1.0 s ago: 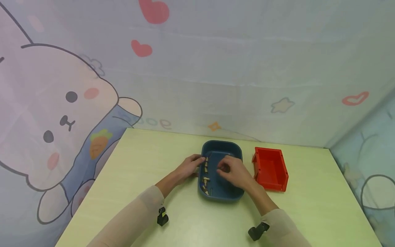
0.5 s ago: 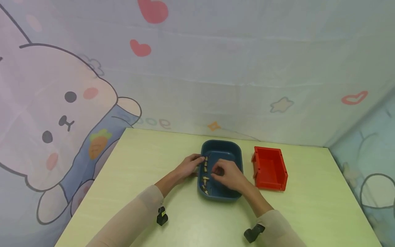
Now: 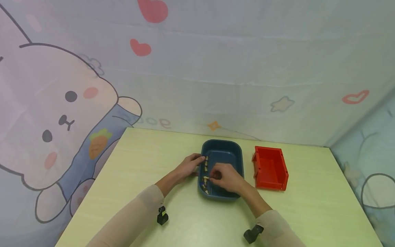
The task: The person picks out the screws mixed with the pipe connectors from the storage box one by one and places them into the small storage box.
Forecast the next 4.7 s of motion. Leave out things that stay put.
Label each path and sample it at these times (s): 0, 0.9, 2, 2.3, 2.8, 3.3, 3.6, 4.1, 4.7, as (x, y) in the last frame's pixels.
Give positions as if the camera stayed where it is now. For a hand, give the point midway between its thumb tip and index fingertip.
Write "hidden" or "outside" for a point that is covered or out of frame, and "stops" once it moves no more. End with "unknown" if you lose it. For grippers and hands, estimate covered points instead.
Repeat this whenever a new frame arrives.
small dark metal screw: (210, 190) hidden hidden hidden hidden hidden (211, 179) (219, 171) (222, 170)
right hand: (208, 175) (209, 181) (211, 179) (210, 180) (212, 181) (213, 181) (211, 176) (219, 169) (224, 168)

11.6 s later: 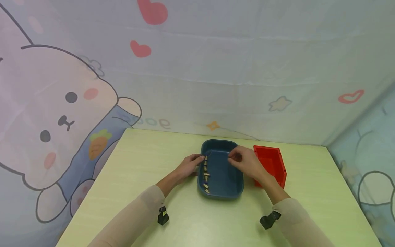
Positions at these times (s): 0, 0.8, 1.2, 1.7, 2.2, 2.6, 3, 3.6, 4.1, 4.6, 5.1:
right hand: (225, 157) (214, 157) (208, 158) (205, 160) (204, 162) (204, 164) (203, 166) (203, 170) stops

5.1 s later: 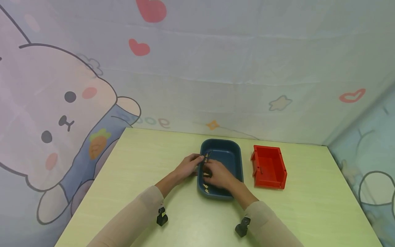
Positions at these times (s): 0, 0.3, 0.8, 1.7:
small dark metal screw: hidden hidden (206, 169) (220, 162)
right hand: (200, 170) (201, 169) (204, 168) (217, 161)

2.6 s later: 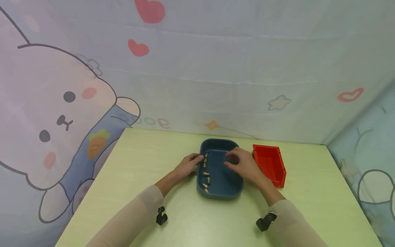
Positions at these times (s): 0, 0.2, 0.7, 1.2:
small dark metal screw: (225, 158) (228, 158) (240, 156) (247, 156)
right hand: (222, 159) (226, 158) (236, 156) (242, 156)

